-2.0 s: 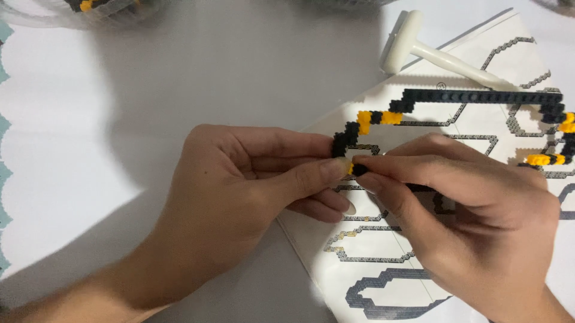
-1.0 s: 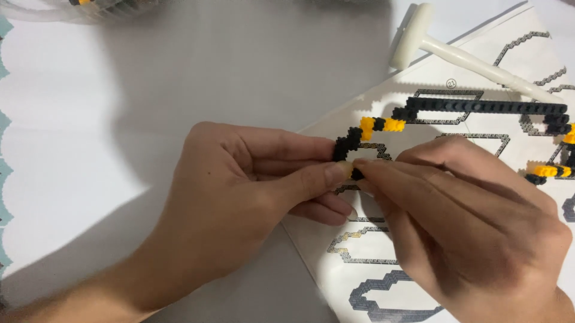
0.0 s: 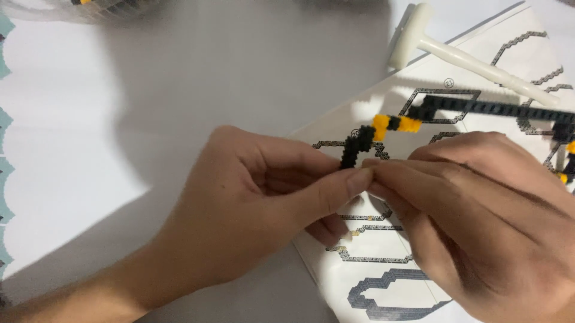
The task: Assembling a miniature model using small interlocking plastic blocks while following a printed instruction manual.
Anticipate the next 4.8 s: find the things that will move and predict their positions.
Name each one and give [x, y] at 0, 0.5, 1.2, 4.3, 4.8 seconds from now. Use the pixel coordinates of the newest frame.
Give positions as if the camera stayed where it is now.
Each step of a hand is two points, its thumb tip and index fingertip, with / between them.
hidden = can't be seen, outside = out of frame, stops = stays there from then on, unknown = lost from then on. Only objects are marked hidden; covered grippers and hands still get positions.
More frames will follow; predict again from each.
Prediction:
black and yellow block frame model: [472, 107] [467, 135] [498, 119] [419, 76] [424, 74]
left hand: [363, 183]/[364, 192] [357, 193]/[369, 204] [365, 181]/[348, 210] [316, 140]/[348, 145] [310, 141]/[348, 135]
right hand: [389, 178]/[375, 167] [394, 214]/[373, 181] outside unknown

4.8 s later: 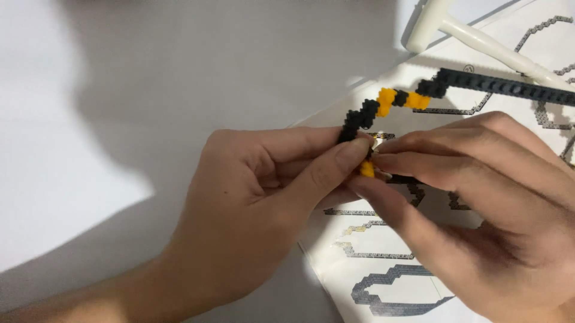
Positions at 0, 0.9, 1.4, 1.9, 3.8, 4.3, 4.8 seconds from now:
black and yellow block frame model: [490, 84] [490, 99] [514, 118] [516, 128] [499, 129] [499, 120] [517, 133]
small yellow block: hidden [410, 181] [418, 192] [397, 191] hidden [391, 186] [408, 197]
left hand: [357, 149]/[389, 140] [369, 176]/[373, 195] [369, 180]/[383, 199] [378, 191]/[396, 204] [374, 188]/[385, 195] [376, 187]/[389, 192] [390, 204]/[394, 214]

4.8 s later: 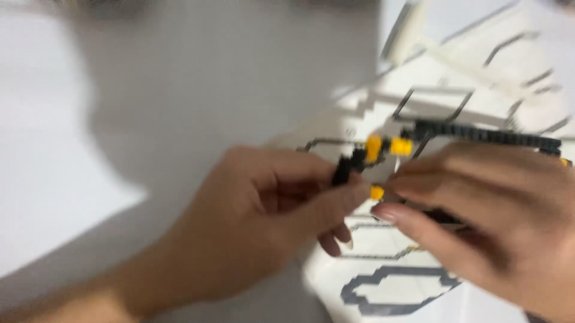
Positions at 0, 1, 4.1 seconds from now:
black and yellow block frame model: [463, 132] [491, 119] [456, 97]
small yellow block: [376, 192] [367, 171] [354, 172]
left hand: [360, 198]/[366, 209] [353, 170]/[357, 161] [336, 173]/[350, 161]
right hand: [379, 214]/[391, 193] outside unknown

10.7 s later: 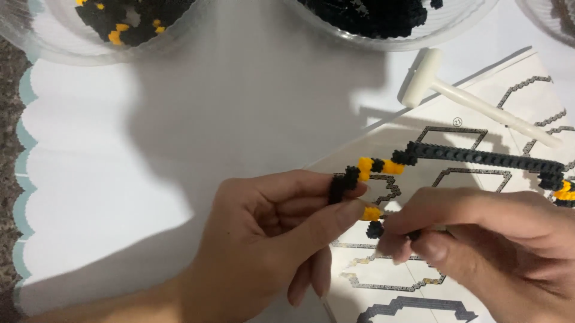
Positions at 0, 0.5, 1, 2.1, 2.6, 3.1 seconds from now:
small black block: hidden [441, 281] [402, 246] [375, 228] hidden hidden

